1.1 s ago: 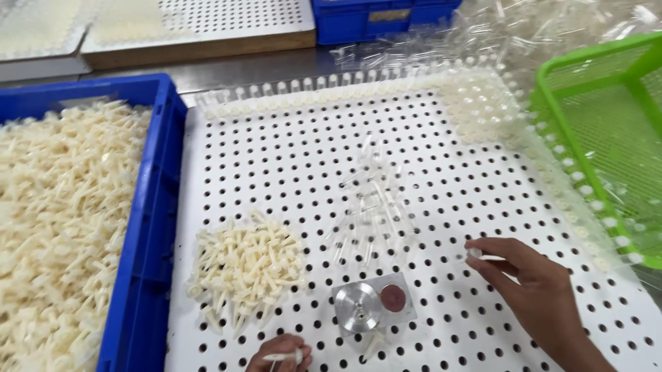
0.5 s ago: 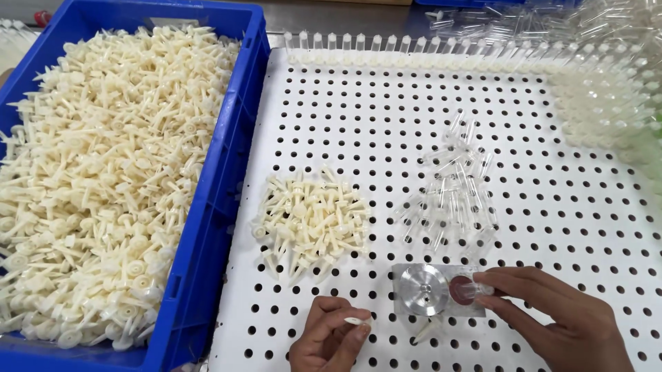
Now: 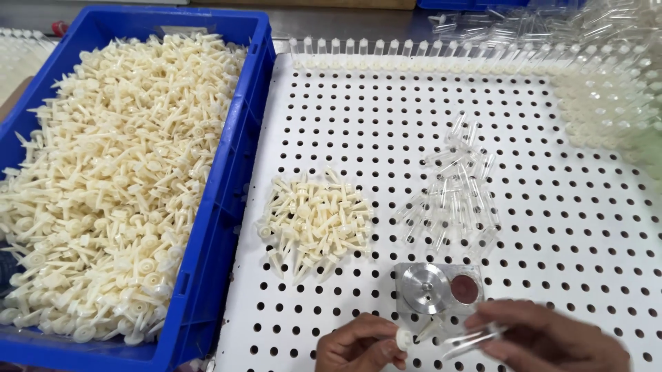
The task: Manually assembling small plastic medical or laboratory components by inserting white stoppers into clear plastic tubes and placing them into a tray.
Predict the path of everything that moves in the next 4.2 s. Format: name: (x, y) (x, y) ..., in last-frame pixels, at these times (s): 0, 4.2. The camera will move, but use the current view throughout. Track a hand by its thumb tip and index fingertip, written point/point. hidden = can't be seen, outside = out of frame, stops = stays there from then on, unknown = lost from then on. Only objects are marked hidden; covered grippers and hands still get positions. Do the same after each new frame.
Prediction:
left hand: (390, 341)/(393, 330) (352, 325)/(349, 322)
right hand: (491, 339)/(489, 314) (540, 251)/(537, 228)

